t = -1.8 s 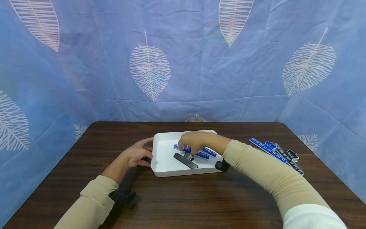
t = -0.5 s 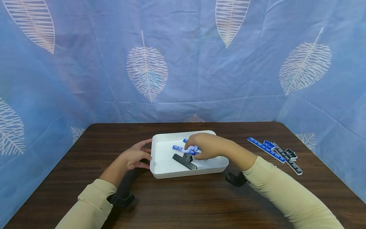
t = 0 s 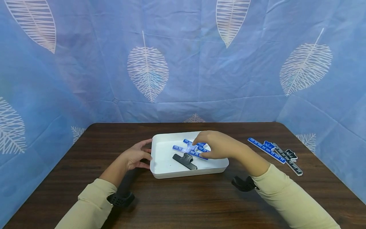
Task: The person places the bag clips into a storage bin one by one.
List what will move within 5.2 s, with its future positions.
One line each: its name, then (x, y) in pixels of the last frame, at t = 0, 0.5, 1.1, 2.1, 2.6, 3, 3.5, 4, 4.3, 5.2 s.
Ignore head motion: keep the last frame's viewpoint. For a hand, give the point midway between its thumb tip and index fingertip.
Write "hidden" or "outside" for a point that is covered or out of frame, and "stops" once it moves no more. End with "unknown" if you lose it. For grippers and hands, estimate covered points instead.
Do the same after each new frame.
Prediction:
blue piano-key bag clip: (267, 149) (267, 149) (267, 149) (267, 149) (267, 149) (267, 149) (265, 147) (263, 147) (261, 148) (259, 148)
right hand: (200, 151) (209, 150) (225, 147) (248, 146) (256, 145) (260, 144) (266, 145) (265, 147) (264, 150) (259, 149)

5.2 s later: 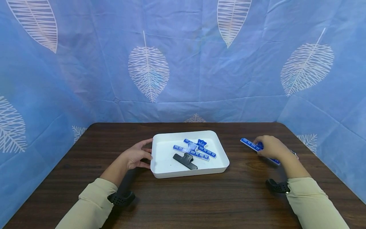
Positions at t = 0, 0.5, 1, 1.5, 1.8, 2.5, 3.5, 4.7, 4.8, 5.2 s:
blue piano-key bag clip: (259, 149) (253, 147) (247, 146) (241, 143) (237, 143) (220, 141) (208, 140) (201, 153) stops
right hand: (260, 149) (253, 147) (247, 146) (241, 144) (236, 143) (220, 143) (209, 142) stops

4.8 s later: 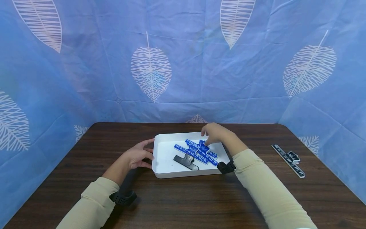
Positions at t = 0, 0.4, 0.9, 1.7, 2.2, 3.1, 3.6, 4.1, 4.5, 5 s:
right hand: (207, 141) (209, 142) (213, 144) (232, 143) (251, 142) (272, 147) (281, 152) (287, 153) (287, 155) (287, 157)

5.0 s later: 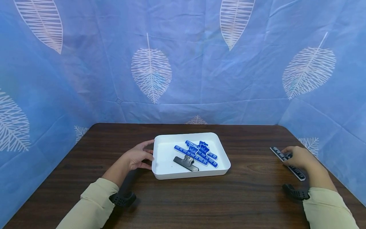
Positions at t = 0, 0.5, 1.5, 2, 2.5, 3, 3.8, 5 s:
black piano-key bag clip: (288, 162) (283, 159) (269, 154) (258, 151) (245, 150) (237, 148) (221, 143) (199, 146)
right hand: (287, 159) (283, 156) (268, 151) (257, 149) (244, 148) (236, 147) (219, 145) (200, 148)

